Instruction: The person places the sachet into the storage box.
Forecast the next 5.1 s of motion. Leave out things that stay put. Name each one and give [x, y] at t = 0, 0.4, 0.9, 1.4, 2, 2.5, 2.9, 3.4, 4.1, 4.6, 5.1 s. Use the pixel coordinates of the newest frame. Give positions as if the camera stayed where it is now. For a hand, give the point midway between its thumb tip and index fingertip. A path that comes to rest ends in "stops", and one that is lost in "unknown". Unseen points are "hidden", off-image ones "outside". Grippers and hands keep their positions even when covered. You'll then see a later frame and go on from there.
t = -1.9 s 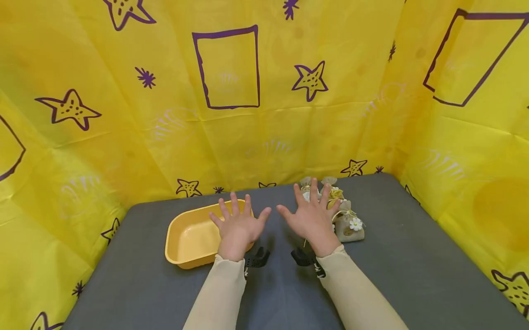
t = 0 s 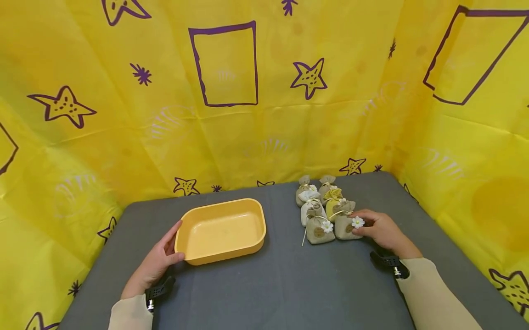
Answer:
beige burlap sachet with white flower: [347, 226] [353, 220] [356, 205] [288, 190] [244, 211] [237, 218] [220, 220] [204, 223] stops
right hand: [350, 226] [357, 221] [360, 207] [293, 192] [244, 213] [232, 220] [215, 222] [198, 226] [203, 213] [272, 200] [334, 219]

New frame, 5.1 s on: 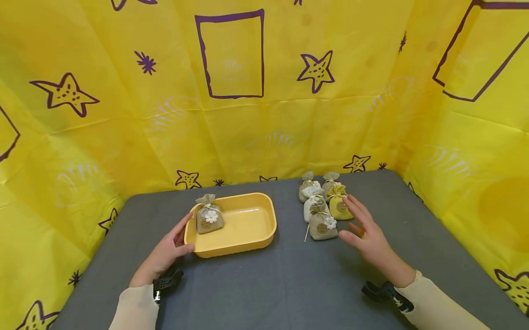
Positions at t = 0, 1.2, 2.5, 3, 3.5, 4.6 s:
beige burlap sachet with white flower: [322, 225] [322, 225] [329, 226] [333, 222] [313, 202] [234, 210]
right hand: [339, 215] [321, 229] [327, 230] [334, 224] [313, 205] [233, 211]

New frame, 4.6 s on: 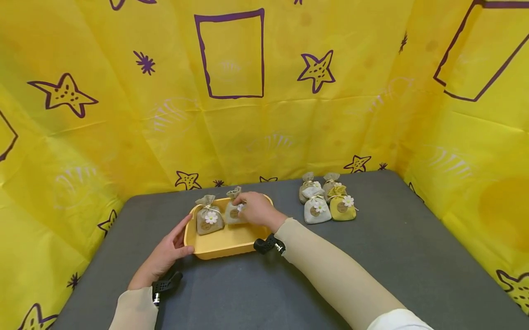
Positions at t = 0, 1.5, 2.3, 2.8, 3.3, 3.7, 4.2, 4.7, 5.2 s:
right hand: [233, 212] [226, 217] [268, 210] [341, 224] [365, 220] [363, 210] [351, 202] [344, 211] [350, 208]

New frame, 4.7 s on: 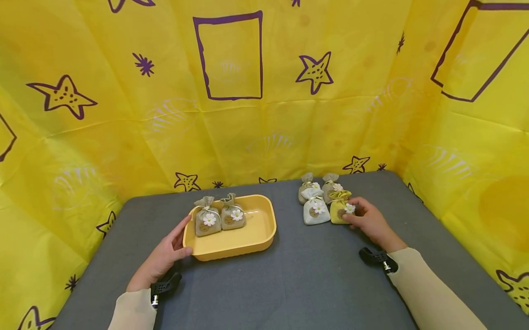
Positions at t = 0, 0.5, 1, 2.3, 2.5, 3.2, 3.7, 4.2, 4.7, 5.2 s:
yellow sachet with white flower: [341, 210] [347, 211] [348, 212] [325, 200] [305, 199] [251, 209] [254, 208] [255, 212] stops
right hand: [343, 212] [349, 209] [348, 213] [328, 201] [305, 199] [247, 208] [249, 206] [252, 213] stops

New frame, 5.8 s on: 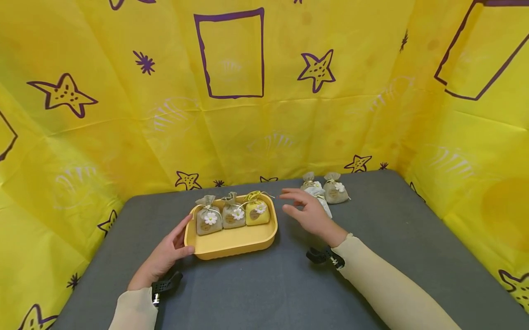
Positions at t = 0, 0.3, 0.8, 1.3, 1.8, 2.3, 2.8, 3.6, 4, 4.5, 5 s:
white sachet with white flower: [322, 203] [322, 203] [322, 203] [322, 203] [322, 203] [322, 203] [318, 211] [319, 221] [326, 217] [316, 210] [271, 216]
right hand: [278, 202] [299, 200] [333, 211] [348, 217] [342, 211] [327, 205] [320, 214] [320, 220] [325, 217] [317, 211] [273, 216]

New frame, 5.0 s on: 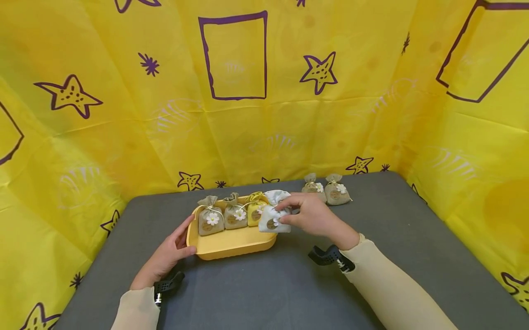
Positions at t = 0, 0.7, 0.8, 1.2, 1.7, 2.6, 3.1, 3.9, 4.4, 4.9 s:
white sachet with white flower: [274, 216] [235, 228] [229, 229] [213, 232] stops
right hand: [275, 217] [232, 229] [225, 231] [211, 234] [206, 240] [230, 216] [304, 209] [372, 198] [356, 185] [341, 190]

